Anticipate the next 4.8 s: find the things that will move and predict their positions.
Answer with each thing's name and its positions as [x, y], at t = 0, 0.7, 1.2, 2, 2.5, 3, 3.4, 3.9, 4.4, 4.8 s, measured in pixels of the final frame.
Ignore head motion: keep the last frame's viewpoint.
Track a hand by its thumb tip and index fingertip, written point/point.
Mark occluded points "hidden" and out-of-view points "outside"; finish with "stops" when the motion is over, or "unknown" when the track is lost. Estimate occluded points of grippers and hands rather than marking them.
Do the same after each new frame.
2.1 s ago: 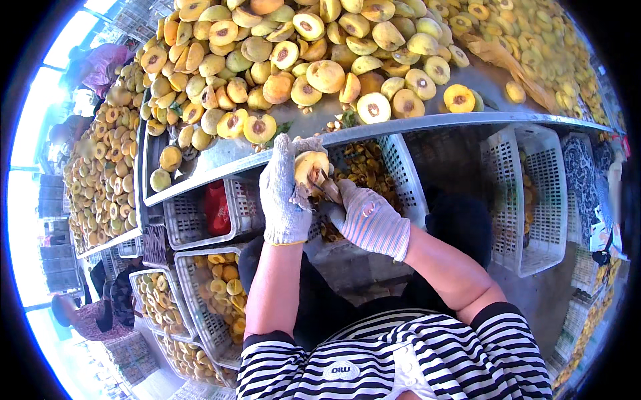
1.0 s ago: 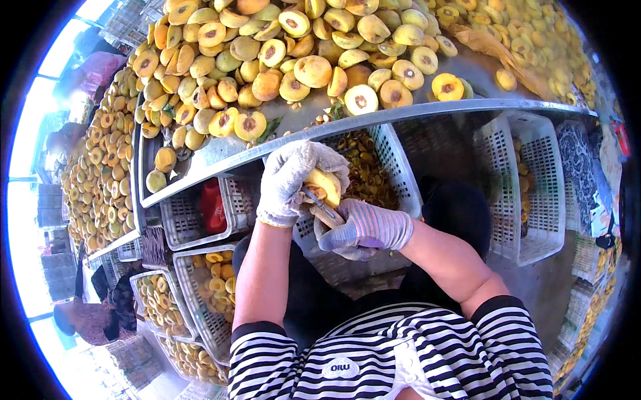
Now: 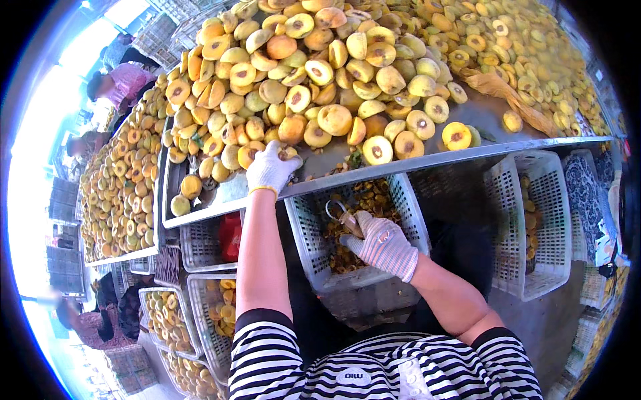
pitting knife with loop blade: [346, 219] [349, 204] [346, 209] [349, 232] [351, 225] [352, 236] [358, 241] [352, 231] stops
yellow peach half: [286, 155] [333, 209] [320, 207] [334, 214] [329, 207] [348, 214] [346, 211] [345, 207] [342, 211] [347, 211]
left hand: [294, 162]/[274, 147] [330, 221]/[329, 210] [283, 183]/[313, 175] [324, 185]/[344, 193] [309, 188]/[330, 187] [341, 190]/[348, 192] [364, 199]/[357, 193] [328, 190]/[341, 188] [315, 185]/[346, 185] [328, 195]/[344, 190]
right hand: [343, 240]/[356, 227] [338, 216]/[333, 212] [337, 229]/[351, 209] [346, 259]/[343, 251] [342, 245]/[348, 249] [344, 261]/[342, 256] [344, 260]/[343, 250] [345, 248]/[343, 241] [339, 258]/[349, 265] [344, 257]/[340, 248]

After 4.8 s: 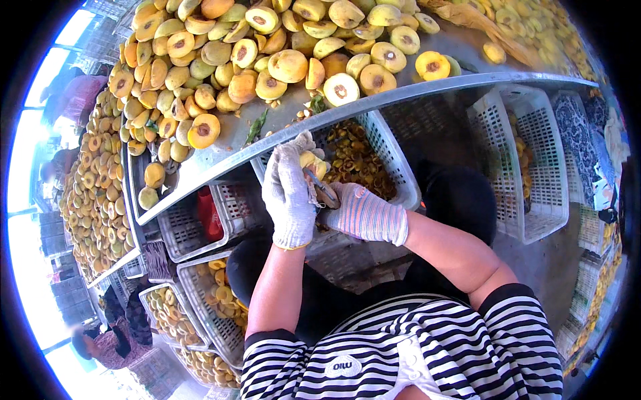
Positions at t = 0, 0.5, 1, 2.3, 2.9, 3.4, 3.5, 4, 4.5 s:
pitting knife with loop blade: [324, 191] [325, 196] [346, 190] [301, 239] [286, 250] [272, 255] [275, 255] [319, 326] [308, 334]
yellow peach half: [314, 165] [316, 172] [299, 160] hidden hidden hidden hidden hidden hidden
black smartphone: hidden hidden hidden hidden hidden [510, 336] [509, 327] [395, 313] [371, 321]
left hand: [286, 151]/[306, 142] [298, 140]/[323, 148] [258, 127]/[305, 131] [289, 228]/[299, 219] [263, 234]/[273, 231] [250, 241]/[264, 239] [250, 241]/[265, 238] [314, 318]/[320, 291] [308, 321]/[304, 295]
right hand: [322, 218]/[316, 208] [316, 230]/[325, 228] [342, 223]/[351, 218] [513, 249]/[514, 241] [488, 292]/[491, 284] [512, 348]/[513, 334] [521, 349]/[526, 329] [441, 338]/[433, 293] [421, 353]/[404, 296]

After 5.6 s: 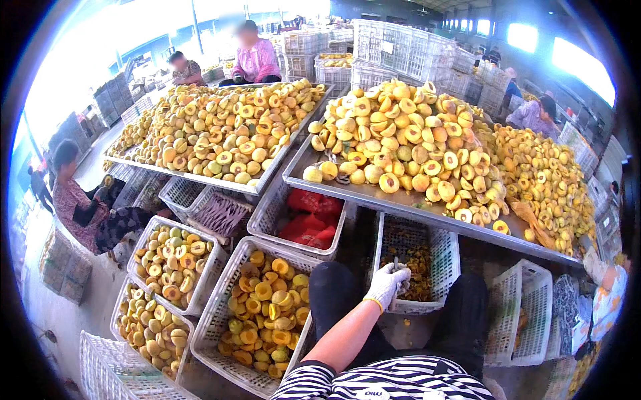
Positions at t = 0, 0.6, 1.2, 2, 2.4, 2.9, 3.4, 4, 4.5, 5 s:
pitting knife with loop blade: [395, 280] [391, 282] [387, 287] [388, 288] [383, 287] [386, 282] [427, 272] [455, 178] [428, 107] [414, 133]
left hand: [409, 271]/[406, 268] [404, 269]/[401, 266] [401, 270]/[398, 266] [400, 269]/[397, 266] [396, 268]/[394, 265] [392, 258]/[394, 264] [435, 254]/[437, 246] [418, 156]/[411, 152] [407, 110]/[402, 99] [409, 147]/[399, 137]
right hand: [479, 387]/[484, 374] [473, 373]/[481, 363] [470, 376]/[475, 366] [474, 398]/[475, 393] [478, 371]/[483, 360] [486, 377]/[487, 377] [420, 289]/[421, 261] [457, 187]/[456, 178] [428, 114]/[429, 109] [418, 140]/[419, 139]

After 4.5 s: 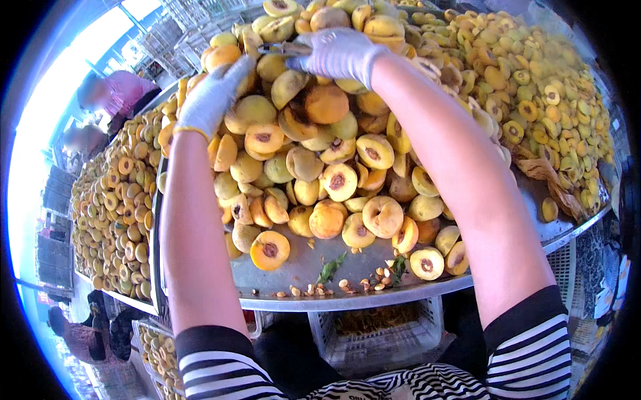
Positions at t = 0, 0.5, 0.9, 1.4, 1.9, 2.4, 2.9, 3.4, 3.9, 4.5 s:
pitting knife with loop blade: [287, 48] [278, 122] [299, 168] [428, 211] [371, 308] [372, 323] [377, 324] [374, 353] [387, 355] [392, 327]
yellow peach half with dark pit: hidden hidden [351, 279] [349, 261] [326, 292] [332, 292] [358, 296] [367, 310] [338, 313] hidden
left hand: [250, 81]/[238, 62] [279, 156]/[260, 138] [293, 195]/[273, 175] [358, 276]/[348, 252] [286, 310]/[311, 283] [343, 315]/[328, 288] [348, 319]/[351, 294] [360, 319]/[381, 309] [312, 313]/[356, 311] [325, 309]/[288, 282]
right hand: [289, 66]/[296, 46] [287, 137]/[297, 123] [303, 192]/[306, 168] [391, 249]/[406, 212] [363, 337]/[371, 314] [367, 345]/[379, 322] [372, 344]/[368, 334] [366, 377]/[365, 368] [386, 383]/[387, 368] [381, 352]/[394, 335]

